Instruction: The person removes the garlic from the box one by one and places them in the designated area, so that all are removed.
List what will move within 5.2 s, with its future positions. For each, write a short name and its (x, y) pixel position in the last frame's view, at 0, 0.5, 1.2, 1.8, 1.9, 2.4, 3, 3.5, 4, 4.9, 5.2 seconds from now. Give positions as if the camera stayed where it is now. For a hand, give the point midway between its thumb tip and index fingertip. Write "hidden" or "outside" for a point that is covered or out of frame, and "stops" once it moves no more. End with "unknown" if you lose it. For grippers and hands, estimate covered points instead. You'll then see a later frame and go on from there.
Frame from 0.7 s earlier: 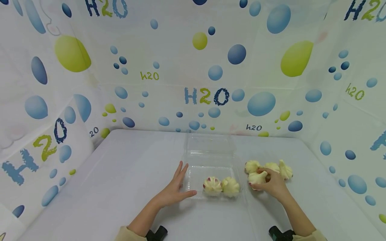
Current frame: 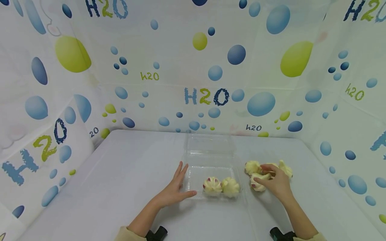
right hand: (253, 172) (255, 168) (253, 166) (245, 167) (243, 167) (229, 167) (216, 169) (210, 173) (205, 175) (199, 180) (199, 182)

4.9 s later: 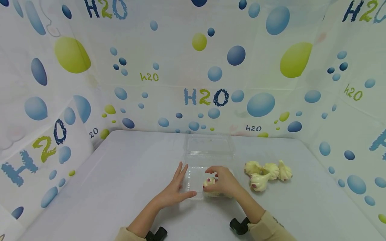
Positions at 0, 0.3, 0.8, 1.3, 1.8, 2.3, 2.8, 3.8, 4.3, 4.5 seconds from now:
white garlic bulb with purple streaks: (211, 186) (211, 186) (210, 185) (212, 178) (216, 173) (221, 171) (230, 169) (251, 168) (260, 170) (264, 172)
right hand: (199, 181) (199, 183) (199, 183) (201, 178) (205, 172) (212, 170) (220, 168) (242, 166) (252, 167) (257, 169)

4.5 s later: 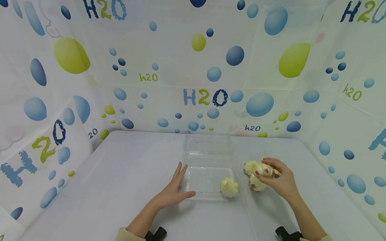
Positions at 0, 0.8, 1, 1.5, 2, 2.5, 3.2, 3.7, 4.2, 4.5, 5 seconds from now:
white garlic bulb with purple streaks: (264, 171) (273, 175) (276, 175) (278, 178) (276, 182) (274, 184) (277, 190) stops
right hand: (257, 169) (266, 172) (268, 173) (271, 176) (267, 181) (265, 184) (265, 181) (269, 174) (277, 174) (277, 171) (266, 168)

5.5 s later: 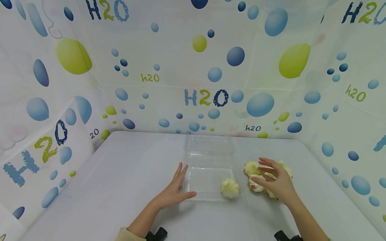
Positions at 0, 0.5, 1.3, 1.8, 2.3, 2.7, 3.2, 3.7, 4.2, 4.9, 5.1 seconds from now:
cream-white garlic bulb: (230, 188) (230, 188) (230, 188) (228, 187) (222, 187) (220, 186) (221, 180) (225, 174) (234, 171) (252, 170) (258, 170)
right hand: (252, 168) (239, 169) (221, 178) (216, 181) (213, 184) (212, 183) (213, 178) (219, 171) (228, 168) (247, 167) (253, 167)

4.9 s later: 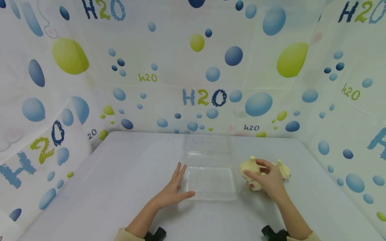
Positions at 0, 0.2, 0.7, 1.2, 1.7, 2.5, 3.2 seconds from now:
cream-white garlic bulb: (250, 169) (256, 169) (267, 171) (281, 173) (292, 176) (292, 184) (289, 185)
right hand: (246, 166) (251, 166) (263, 168) (278, 170) (290, 173) (289, 179) (285, 181)

